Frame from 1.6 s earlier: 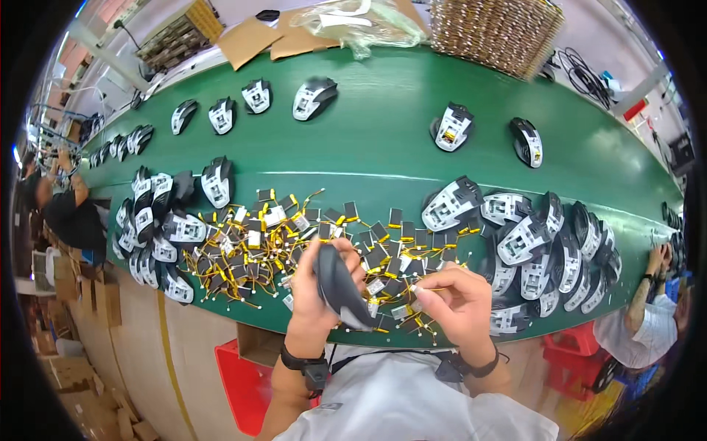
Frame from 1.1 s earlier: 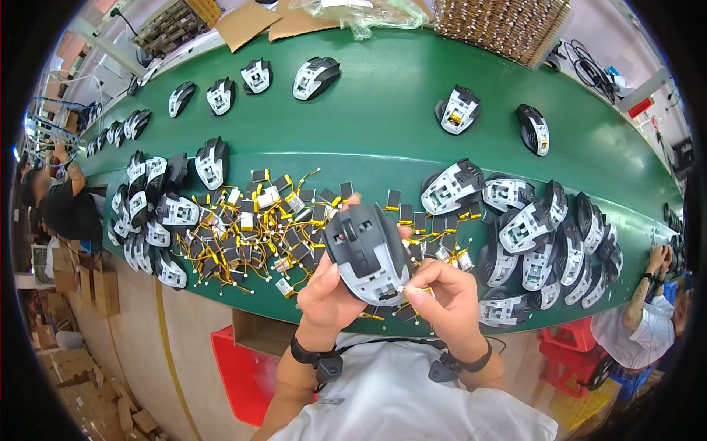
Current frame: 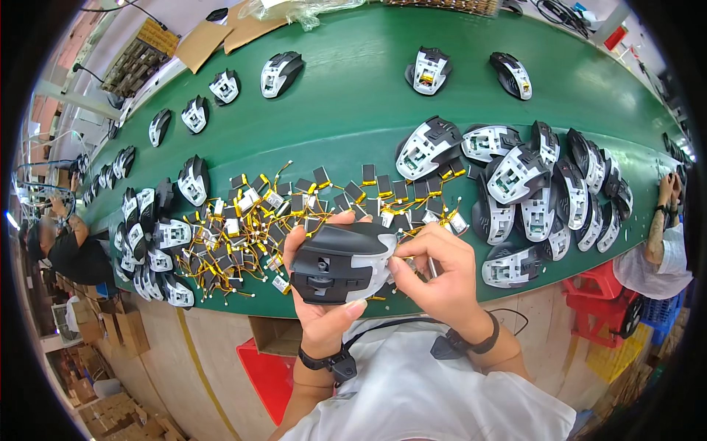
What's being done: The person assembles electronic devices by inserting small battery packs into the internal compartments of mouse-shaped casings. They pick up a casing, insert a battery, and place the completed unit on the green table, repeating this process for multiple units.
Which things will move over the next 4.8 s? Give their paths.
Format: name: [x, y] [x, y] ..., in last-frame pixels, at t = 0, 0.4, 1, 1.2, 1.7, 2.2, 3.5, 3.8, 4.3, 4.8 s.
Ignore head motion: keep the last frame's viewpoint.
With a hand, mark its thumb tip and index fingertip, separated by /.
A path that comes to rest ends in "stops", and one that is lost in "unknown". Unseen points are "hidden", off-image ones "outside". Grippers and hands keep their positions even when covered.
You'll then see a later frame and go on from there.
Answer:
black and silver mouse casing: [342, 262] [344, 261] [347, 265] [352, 267] [341, 261] [347, 267] [337, 265] [338, 268] [340, 251] [346, 239]
small battery pack with yellow tape and wires: [432, 266] [437, 263] [432, 264] [430, 264] [422, 261] [422, 266] [416, 269] [412, 268] [428, 272] [390, 257]
left hand: [362, 305]/[294, 219] [363, 304]/[294, 219] [369, 306]/[303, 229] [376, 305]/[315, 235] [353, 304]/[300, 220] [370, 302]/[305, 231] [349, 305]/[295, 218] [348, 308]/[299, 218] [340, 283]/[308, 199] [312, 253]/[325, 196]
right hand: [396, 261]/[401, 259] [401, 259]/[405, 253] [392, 262]/[403, 261] [394, 264]/[404, 263] [393, 261]/[384, 248] [391, 260]/[385, 244] [385, 269]/[378, 253] [382, 273]/[378, 259] [400, 278]/[395, 246] [395, 268]/[391, 244]

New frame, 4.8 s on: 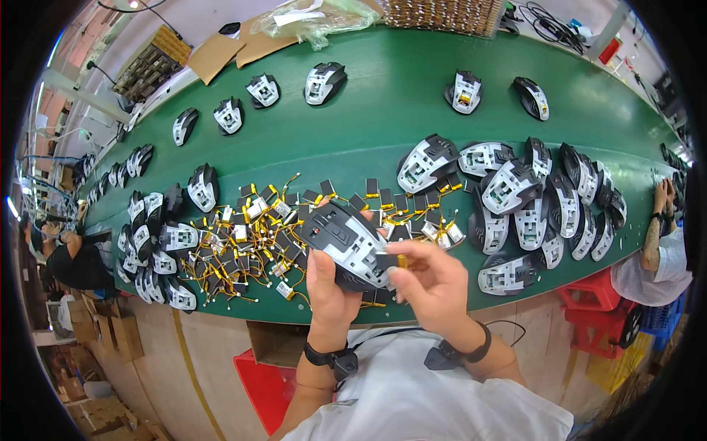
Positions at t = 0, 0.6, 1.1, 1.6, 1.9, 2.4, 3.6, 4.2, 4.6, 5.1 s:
black and silver mouse casing: [348, 245] [346, 247] [347, 252] [339, 255] [346, 259] [357, 258] [331, 254] [335, 256] stops
small battery pack with yellow tape and wires: [389, 261] [377, 277] [373, 275] [370, 277] [367, 284] [377, 281] [361, 267] [366, 269] [368, 274] [364, 280]
left hand: [316, 255]/[329, 205] [302, 242]/[342, 211] [302, 242]/[350, 219] [304, 254]/[321, 216] [306, 252]/[339, 215] [328, 253]/[354, 216] [288, 258]/[318, 216] [291, 260]/[331, 219] [297, 259]/[343, 224] [291, 261]/[334, 218]
right hand: [393, 272]/[390, 250] [404, 291]/[395, 276] [399, 298]/[387, 281] [395, 300]/[378, 283] [384, 302]/[370, 291] [387, 287]/[399, 273] [388, 302]/[372, 279] [393, 299]/[370, 279] [399, 295]/[377, 279] [399, 298]/[374, 288]

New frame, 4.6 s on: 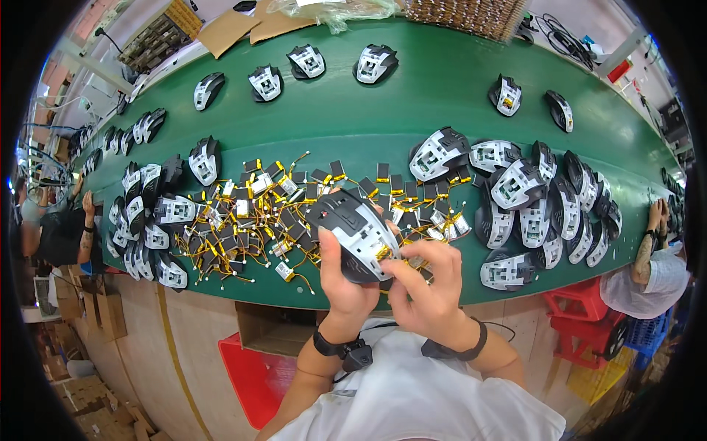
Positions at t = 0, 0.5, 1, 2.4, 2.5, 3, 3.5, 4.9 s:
black and silver mouse casing: [355, 234] [357, 235] [390, 198] [450, 81] stops
black and silver mouse casing: [376, 64] [376, 64] [376, 64] [309, 222] [314, 249] [356, 251] [361, 249] [359, 238]
small battery pack with yellow tape and wires: [382, 254] [380, 260] [401, 227] [445, 87] stops
small battery pack with yellow tape and wires: hidden hidden hidden [438, 221] [438, 221] [434, 219] [434, 239] [420, 259]
left hand: [310, 232]/[360, 202] [305, 234]/[352, 194] [349, 174]/[379, 160] [250, 211]/[312, 170] [273, 225]/[333, 202] [323, 225]/[370, 218] [325, 225]/[366, 216] [312, 230]/[363, 189]
right hand: [408, 278]/[391, 258] [408, 282]/[388, 267] [431, 266]/[427, 240] [460, 246]/[457, 234] [455, 253]/[454, 240] [452, 228]/[451, 219] [444, 230]/[442, 217] [408, 276]/[412, 266]

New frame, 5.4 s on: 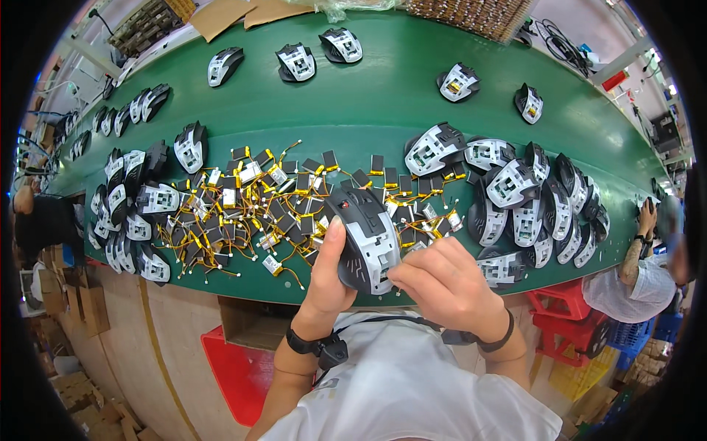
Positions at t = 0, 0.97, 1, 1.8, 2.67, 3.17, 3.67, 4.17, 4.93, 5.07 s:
black and silver mouse casing: [362, 239] [366, 231] [367, 232] [345, 241] [328, 233] [337, 228] [327, 233] [331, 234] [357, 227] [370, 227]
small battery pack with yellow tape and wires: [417, 254] [417, 252] [417, 252] hidden [401, 260] [396, 263] [375, 258] [376, 263] [374, 266] [388, 260]
left hand: [324, 218]/[369, 203] [319, 229]/[374, 207] [321, 229]/[373, 207] [303, 254]/[328, 185] [282, 244]/[319, 181] [291, 230]/[328, 182] [280, 251]/[303, 179] [287, 259]/[308, 180] [312, 208]/[368, 190] [326, 213]/[379, 202]
right hand: [409, 288]/[401, 271] [402, 281]/[399, 276] [403, 280]/[400, 275] [386, 273]/[371, 279] [409, 270]/[413, 234] [399, 264]/[389, 222] [383, 265]/[381, 248] [384, 265]/[388, 259] [382, 280]/[384, 259] [392, 273]/[398, 255]

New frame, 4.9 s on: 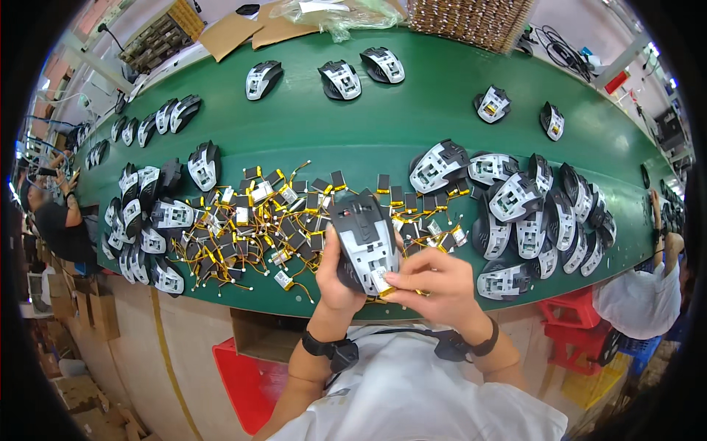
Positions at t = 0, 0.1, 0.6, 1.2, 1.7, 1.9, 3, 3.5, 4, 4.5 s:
black and silver mouse casing: [366, 244] [378, 244] [384, 242] [374, 240] [344, 230] [342, 234] [328, 225] [365, 229] [367, 207] [471, 106]
small battery pack with yellow tape and wires: [382, 281] [395, 275] [404, 273] [398, 271] [373, 245] [370, 250] hidden [422, 263] hidden hidden
left hand: [324, 226]/[376, 209] [336, 231]/[387, 220] [346, 232]/[394, 220] [336, 230]/[386, 217] [300, 237]/[343, 204] [300, 239]/[343, 205] [280, 220]/[316, 200] [311, 205]/[349, 193] [321, 210]/[337, 181] [323, 259]/[322, 223]
right hand: [390, 294]/[391, 274] [399, 287]/[405, 271] [411, 283]/[417, 273] [411, 285]/[414, 270] [384, 286]/[381, 253] [388, 291]/[380, 260] [363, 298]/[356, 265] [377, 271]/[377, 255] [366, 230]/[365, 163] [472, 109]/[476, 103]

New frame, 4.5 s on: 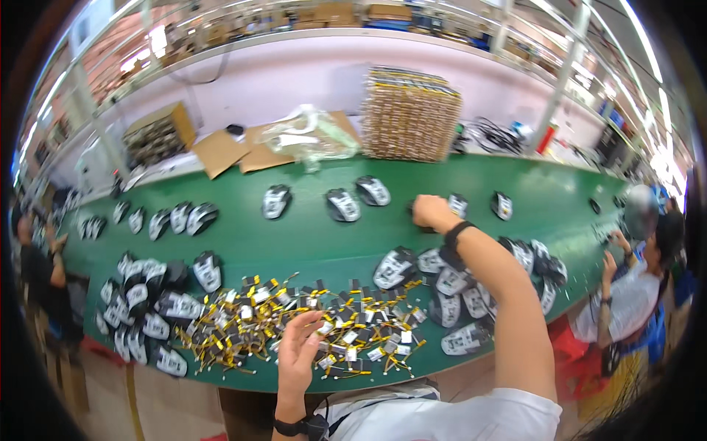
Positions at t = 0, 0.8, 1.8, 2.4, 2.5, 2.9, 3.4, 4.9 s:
black and silver mouse casing: [372, 191] [320, 258] [321, 323] [336, 314] [340, 312] [345, 320] [351, 324] [334, 325]
small battery pack with yellow tape and wires: hidden hidden [379, 317] [389, 325] [388, 333] [401, 316] hidden [377, 367]
left hand: [318, 338]/[315, 313] [326, 313]/[314, 289] [287, 327]/[322, 298] [312, 308]/[339, 291] [313, 308]/[339, 290] [313, 310]/[339, 290] [324, 311]/[350, 295] [306, 335]/[323, 292]
right hand: [421, 215]/[424, 209] [338, 267]/[324, 228] [391, 326]/[393, 320] [396, 319]/[394, 319] [392, 328]/[391, 326] [379, 341]/[377, 333] [391, 349]/[379, 340] [367, 353]/[356, 357]

